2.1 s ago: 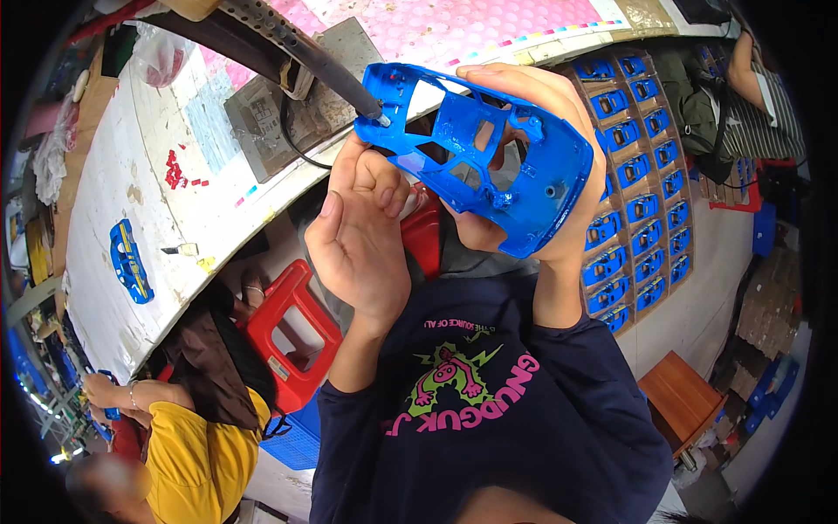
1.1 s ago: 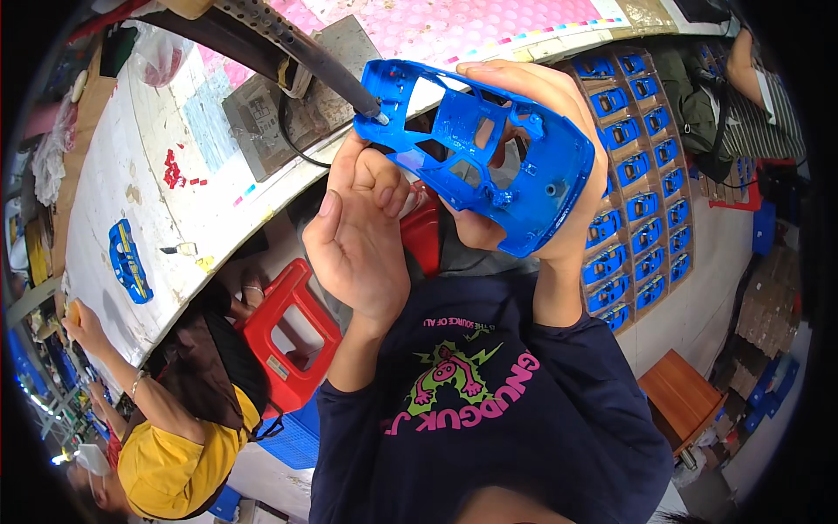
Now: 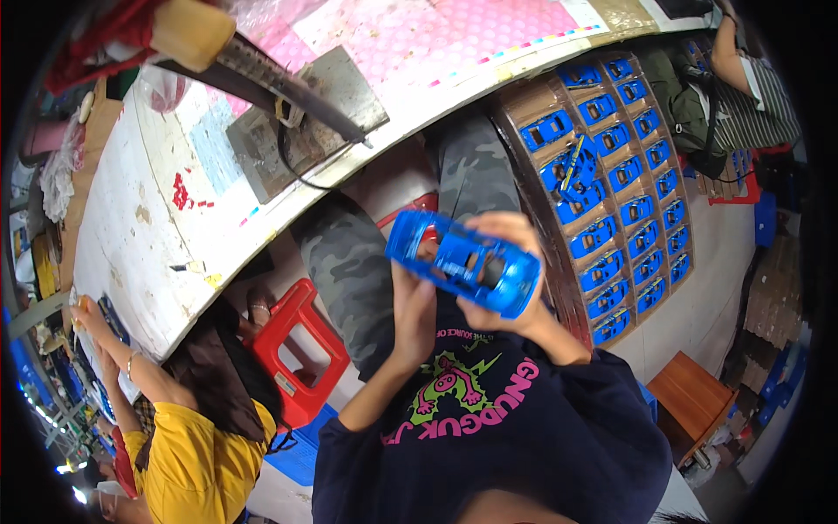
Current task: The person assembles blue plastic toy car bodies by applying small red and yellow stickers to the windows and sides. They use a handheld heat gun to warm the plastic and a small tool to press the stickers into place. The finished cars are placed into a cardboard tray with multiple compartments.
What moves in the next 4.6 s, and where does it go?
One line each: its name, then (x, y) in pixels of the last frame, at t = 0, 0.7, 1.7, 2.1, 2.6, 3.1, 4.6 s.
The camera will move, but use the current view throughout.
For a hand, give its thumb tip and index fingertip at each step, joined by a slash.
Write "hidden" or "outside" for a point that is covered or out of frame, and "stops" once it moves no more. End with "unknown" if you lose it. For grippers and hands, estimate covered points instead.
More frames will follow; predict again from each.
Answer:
blue toy car body: (462, 262) (129, 278) (135, 285) stops
blue toy car body: hidden outside (638, 25) (638, 183) (522, 358) (510, 358) (522, 378)
left hand: (425, 282)/(417, 232) (137, 276)/(132, 279) (191, 176)/(182, 172) (256, 286)/(238, 270) (451, 372)/(474, 360) (453, 373)/(483, 363) (477, 397)/(496, 380)
right hand: (458, 294)/(482, 229) (596, 3)/outside (663, 39)/(617, 19) (680, 180)/(625, 128) (608, 331)/(485, 330) (599, 331)/(484, 337) (584, 358)/(492, 357)

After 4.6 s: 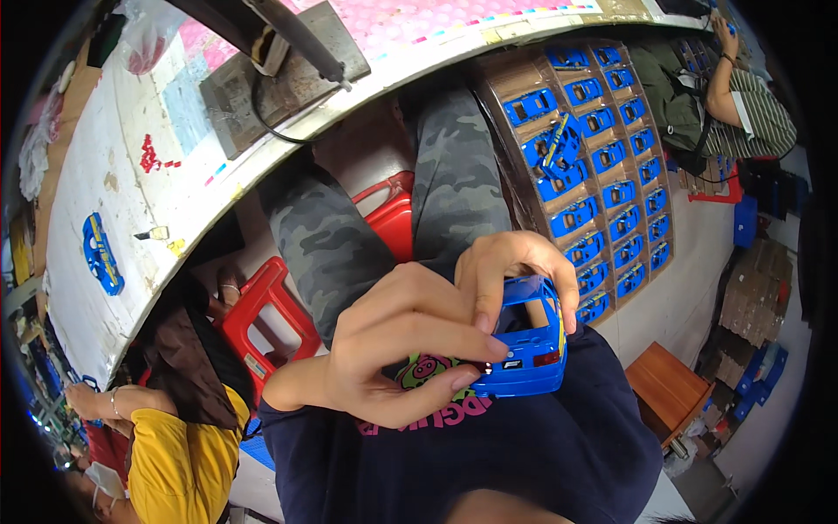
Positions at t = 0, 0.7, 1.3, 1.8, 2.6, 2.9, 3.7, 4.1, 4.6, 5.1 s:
blue toy car body: (521, 343) (452, 375) (440, 370) (431, 376) (432, 366) (444, 379) (461, 379) (462, 386) (465, 391) (463, 380)
left hand: (464, 370)/(487, 349) (407, 391)/(424, 390) (255, 276)/(248, 270) (159, 134)/(162, 120) (155, 165)/(152, 159) (194, 251)/(183, 243) (410, 385)/(405, 371) (410, 390)/(404, 375) (417, 397)/(414, 380) (430, 397)/(439, 341)
right hand: (575, 333)/(479, 326) (530, 339)/(425, 347) (500, 346)/(403, 360) (478, 363)/(390, 369) (483, 357)/(391, 358) (509, 378)/(413, 348) (533, 385)/(442, 337) (531, 389)/(444, 342) (530, 393)/(446, 351) (530, 380)/(448, 349)

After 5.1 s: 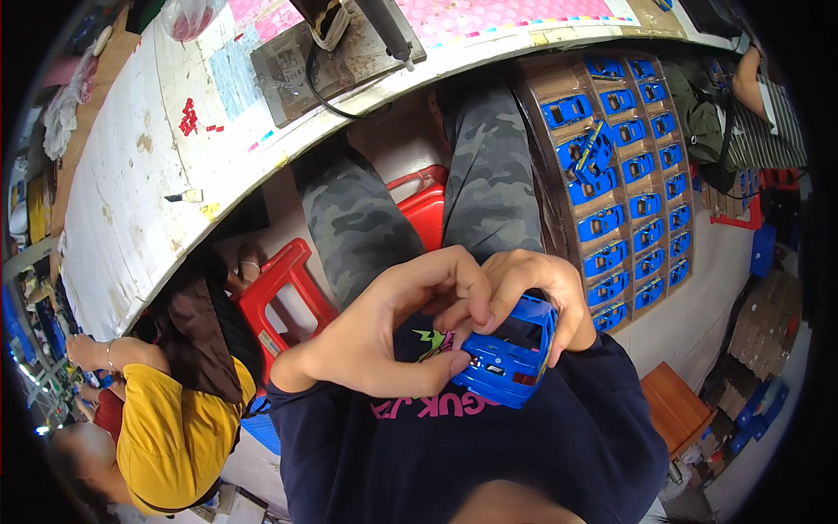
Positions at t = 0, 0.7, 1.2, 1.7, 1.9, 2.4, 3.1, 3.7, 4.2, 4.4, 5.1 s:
blue toy car body: (507, 351) (505, 296) (476, 171) (480, 97) (473, 78) (492, 82) (498, 78) (500, 76) (500, 78) (505, 69) (495, 99)
left hand: (466, 374)/(480, 317) (480, 319)/(470, 281) (412, 181)/(403, 172) (375, 147)/(397, 117) (352, 135)/(388, 99) (338, 123)/(390, 83) stops
right hand: (557, 369)/(484, 329) (568, 313)/(462, 254) (537, 225)/(479, 141) (459, 143)/(467, 93) (445, 127)/(462, 77) (460, 119)/(488, 40) (458, 111)/(492, 32) (461, 104)/(490, 30) (460, 108)/(490, 30) (461, 110)/(490, 32) (464, 136)/(494, 72)

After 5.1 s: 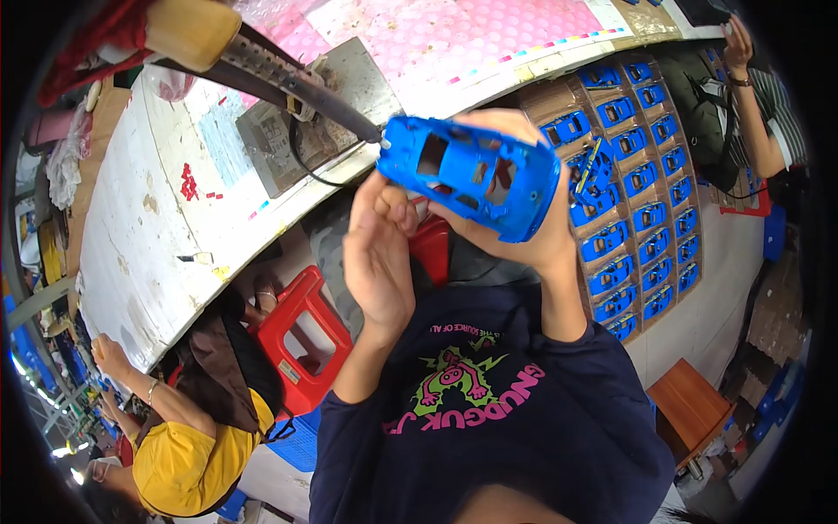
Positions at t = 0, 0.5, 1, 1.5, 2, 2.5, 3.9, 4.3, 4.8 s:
blue toy car body: (469, 174) (423, 306) (131, 258) (133, 288) hidden hidden hidden hidden hidden
blue toy car body: outside outside outside outside (682, 153) (664, 213) (648, 240) (653, 292) (481, 331)
left hand: (357, 217)/(395, 171) (389, 324)/(409, 269) (141, 253)/(126, 263) (184, 194)/(177, 192) (192, 178)/(185, 185) (187, 180)/(182, 183) (167, 178)/(168, 181) (136, 269)/(130, 269) (363, 340)/(350, 341)
right hand: (445, 205)/(469, 134) (457, 321)/(461, 267) outside outside (657, 127)/(638, 122) (623, 160)/(602, 147) (607, 177)/(586, 149) (632, 260)/(609, 180) (518, 414)/(482, 329)

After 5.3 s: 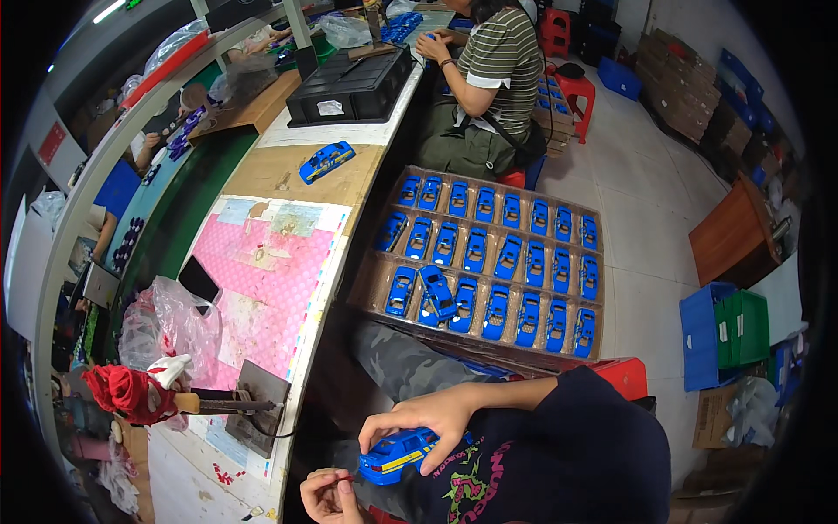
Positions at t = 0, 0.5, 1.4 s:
left hand: (344, 479)/(332, 474) (346, 477)/(340, 473) (505, 496)/(502, 491)
right hand: (430, 477)/(368, 449) (455, 468)/(393, 450) (453, 518)/(406, 502)

